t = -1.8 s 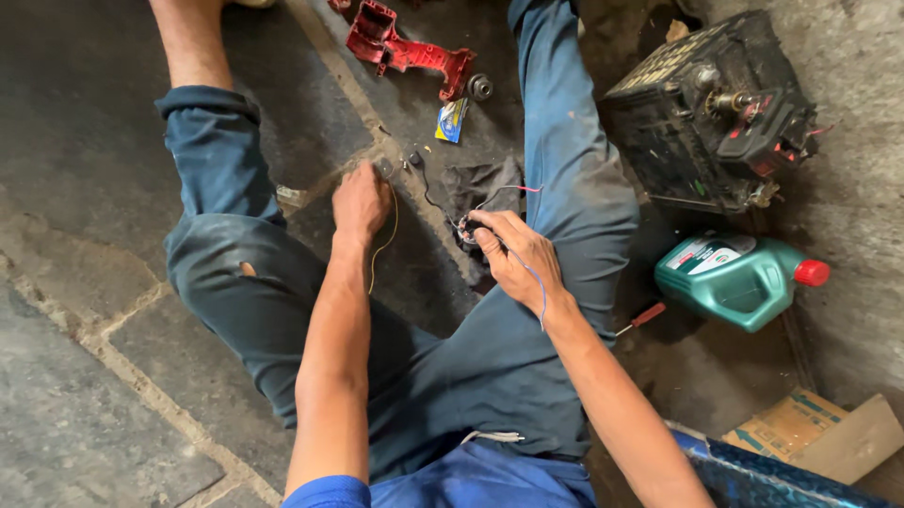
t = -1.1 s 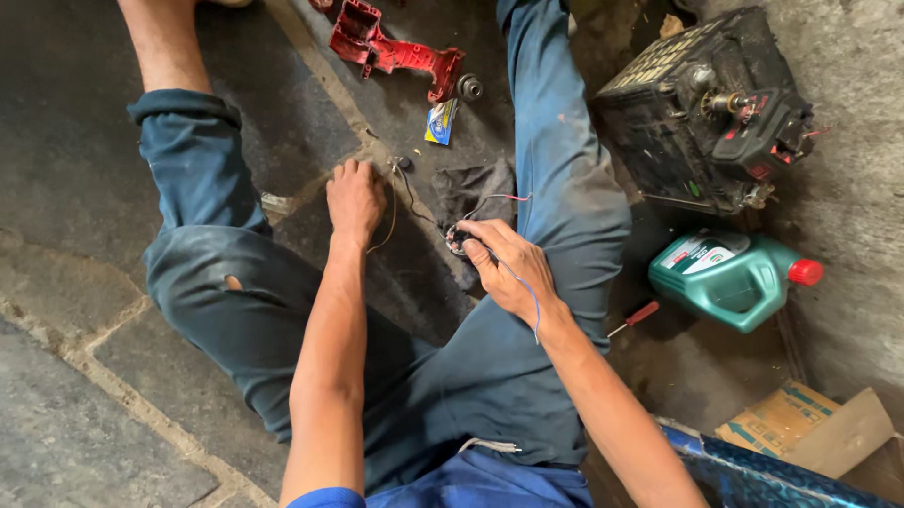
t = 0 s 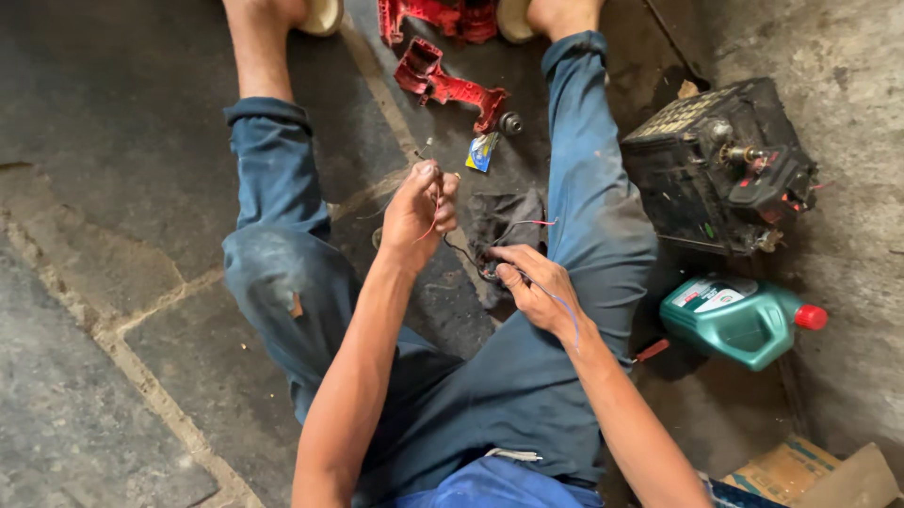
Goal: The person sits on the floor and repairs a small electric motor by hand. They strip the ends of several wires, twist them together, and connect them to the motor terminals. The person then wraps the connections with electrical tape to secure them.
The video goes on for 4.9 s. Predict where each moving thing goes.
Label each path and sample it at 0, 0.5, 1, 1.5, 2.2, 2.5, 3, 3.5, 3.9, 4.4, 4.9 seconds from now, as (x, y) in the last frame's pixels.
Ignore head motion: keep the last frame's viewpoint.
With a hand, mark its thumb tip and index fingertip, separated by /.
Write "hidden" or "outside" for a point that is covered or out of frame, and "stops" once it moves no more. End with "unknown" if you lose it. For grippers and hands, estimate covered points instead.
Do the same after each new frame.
small motor stator with coloured wire leads: (489, 262) (486, 259) (521, 267) (433, 284) (486, 266) (494, 289) (506, 269) (521, 265) (512, 263) (515, 261) (522, 266)
left hand: (432, 158)/(437, 165) (432, 165)/(435, 173) (414, 162)/(428, 178) (365, 202)/(376, 207) (445, 224)/(439, 227) (466, 270)/(467, 272) (493, 264)/(490, 269) (465, 260)/(460, 251) (448, 278)/(455, 254) (481, 304)/(484, 284) (494, 294)/(495, 287)
right hand: (496, 267)/(493, 249) (488, 267)/(489, 234) (508, 261)/(510, 233) (433, 267)/(430, 263) (479, 236)/(474, 223) (515, 261)/(499, 264) (521, 244)/(502, 252) (533, 229)/(513, 233) (528, 232)/(507, 235) (531, 231)/(510, 236) (530, 234)/(512, 228)

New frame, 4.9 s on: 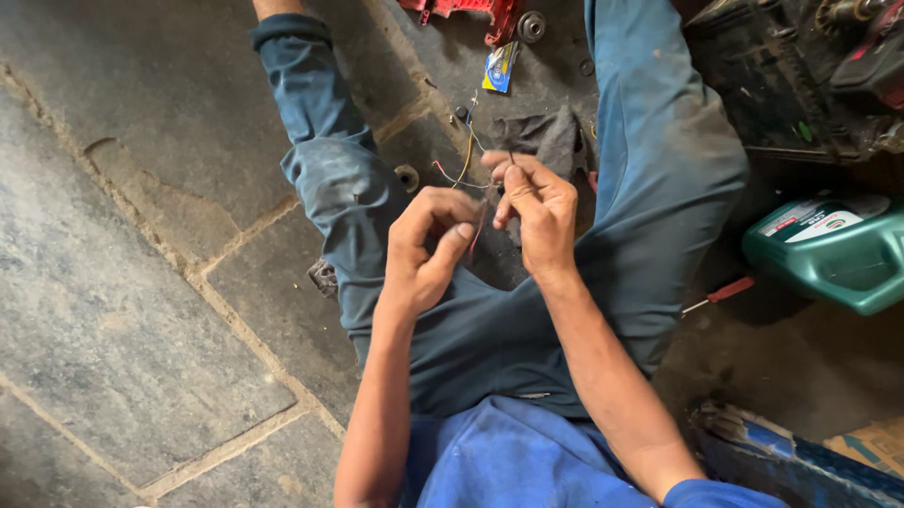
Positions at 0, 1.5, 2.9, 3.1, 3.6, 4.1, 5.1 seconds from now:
small motor stator with coloured wire leads: (499, 195) (487, 216) (490, 215) (497, 208) (499, 206) (499, 211) (532, 193)
left hand: (469, 228)/(466, 220) (469, 218)/(463, 207) (456, 237)/(478, 211) (451, 241)/(475, 211) (444, 232)/(470, 212) (454, 233)/(471, 214) (453, 247)/(455, 240)
right hand: (507, 157)/(489, 152) (479, 201)/(482, 180) (489, 234)/(485, 227) (486, 238)/(486, 228) (479, 238)/(483, 227) (482, 233)/(487, 223) (471, 235)/(479, 227)

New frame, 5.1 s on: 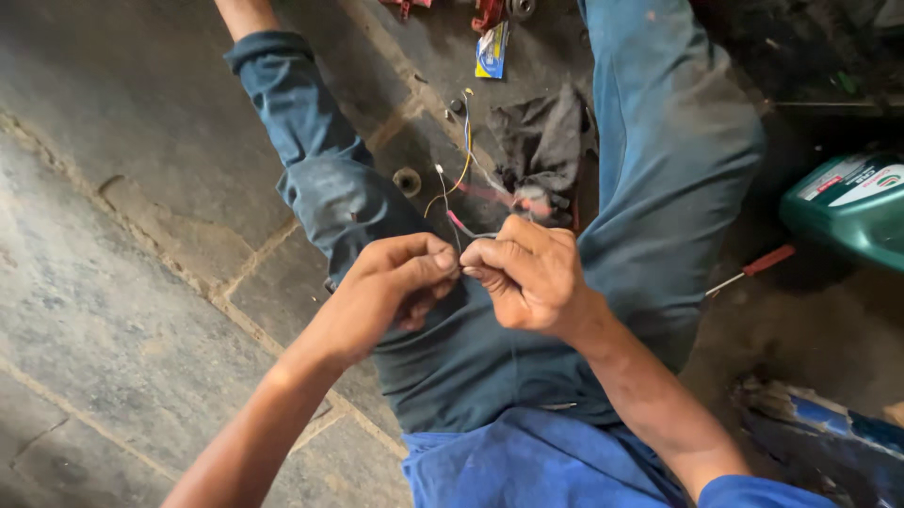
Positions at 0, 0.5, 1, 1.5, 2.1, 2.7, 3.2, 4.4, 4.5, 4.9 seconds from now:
small motor stator with coloured wire leads: (528, 206) (511, 228) (519, 227) (525, 226) (518, 234) (515, 234) (512, 232) (458, 325) (458, 340) (464, 346)
left hand: (450, 272)/(452, 262) (439, 281)/(433, 292) (435, 276)/(435, 275) (440, 286)/(440, 288) (444, 292)/(436, 289) (456, 300)/(449, 290) (442, 295)/(437, 289) (403, 300)/(422, 296) (414, 287)/(449, 288) (431, 314)/(452, 310)
right hand: (467, 258)/(473, 250) (456, 278)/(464, 270) (455, 279)/(463, 270) (466, 284)/(466, 276) (465, 281)/(471, 274) (474, 290)/(467, 281) (459, 295)/(459, 281) (547, 370)/(525, 360) (556, 385)/(533, 376) (564, 431)/(537, 415)

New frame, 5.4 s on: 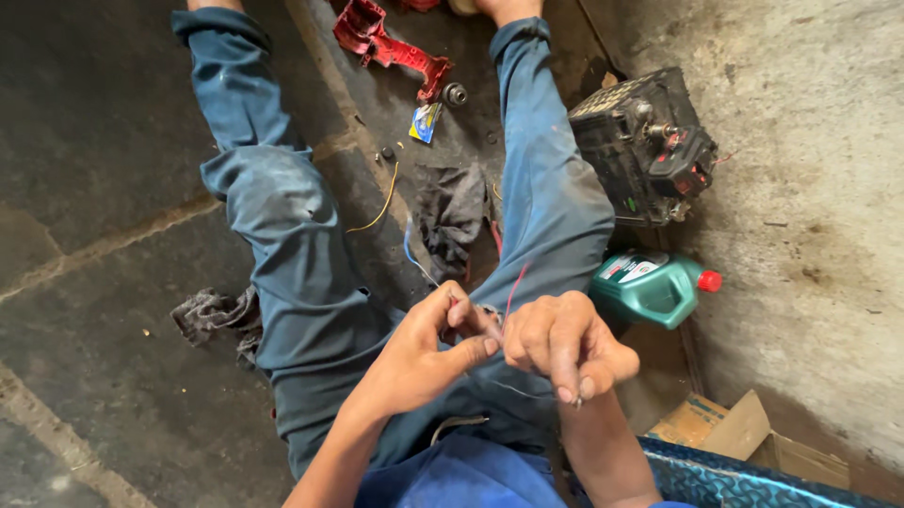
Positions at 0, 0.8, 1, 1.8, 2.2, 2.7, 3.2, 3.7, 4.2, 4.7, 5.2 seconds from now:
small motor stator with coloured wire leads: (483, 319) (497, 338) (503, 333) (509, 333) (512, 320) (499, 318) (501, 327) (500, 302) (462, 308) (467, 257) (445, 229)
left hand: (495, 340)/(457, 326) (496, 325)/(481, 318) (498, 324)/(472, 318) (489, 335)/(474, 323) (495, 330)/(483, 321) (509, 326)/(480, 333) (511, 331)/(491, 331) (496, 319)/(505, 306) (484, 314)/(487, 307) (432, 279)/(434, 258) (440, 234)/(438, 209)
right hand: (596, 393)/(572, 396) (595, 407)/(572, 411) (600, 404)/(576, 408) (618, 374)/(594, 374) (613, 368)/(590, 367) (522, 314)/(523, 303) (526, 314)/(528, 310) (513, 282)/(486, 269) (457, 283)/(441, 291) (479, 251)/(471, 259) (450, 226)/(449, 229)

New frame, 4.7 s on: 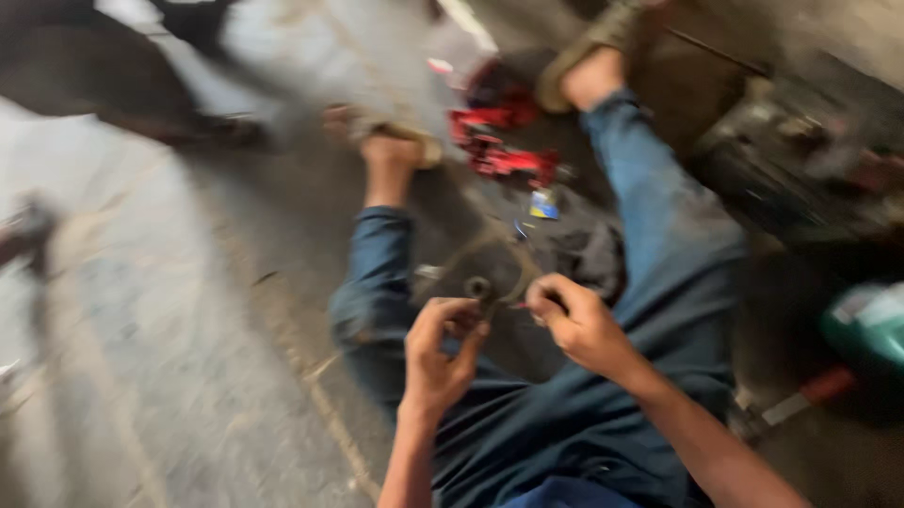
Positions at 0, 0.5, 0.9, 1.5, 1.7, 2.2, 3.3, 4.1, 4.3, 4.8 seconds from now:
small motor stator with coloured wire leads: (517, 305) (524, 287) (517, 281) (519, 279) (520, 279) (519, 284) (523, 284) (526, 280) (529, 277) (527, 272)
left hand: (481, 324)/(473, 308) (520, 291)/(512, 272) (507, 284)/(497, 266) (513, 287)/(497, 260) (513, 285)/(499, 261) (505, 284)/(501, 269) (504, 287)/(497, 291) (505, 293)/(503, 290) (503, 297)/(503, 291) (499, 298)/(502, 286)
right hand: (536, 299)/(536, 307) (528, 284)/(532, 287) (525, 281)/(529, 285) (526, 280)/(526, 282) (527, 281)/(526, 284) (526, 287)/(522, 287) (525, 292)/(529, 296) (525, 293)/(525, 293) (523, 297)/(526, 298) (517, 293)/(522, 287)

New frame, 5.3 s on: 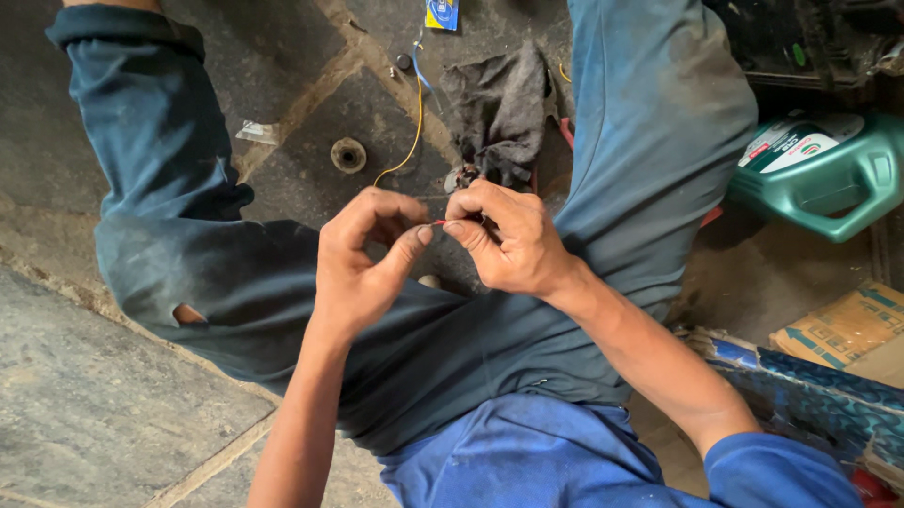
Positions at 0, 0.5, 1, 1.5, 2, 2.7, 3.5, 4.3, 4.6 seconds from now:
small motor stator with coloured wire leads: (462, 182) (455, 185) (461, 183) (457, 187) (450, 193) (460, 187) (461, 201) (456, 195) (455, 205)
left hand: (429, 232)/(419, 217) (425, 239)/(420, 229) (424, 239)/(410, 222) (418, 235)/(411, 210) (400, 236)/(395, 219) (419, 252)/(420, 249) (424, 261)/(428, 250) (418, 262)/(410, 251) (426, 258)/(415, 257)
right hand: (446, 222)/(456, 210) (443, 231)/(449, 220) (444, 232)/(449, 223) (441, 237)/(443, 230) (441, 235)/(446, 227) (441, 239)/(439, 232) (442, 245)/(447, 239) (439, 248)/(446, 244) (436, 252)/(442, 246)

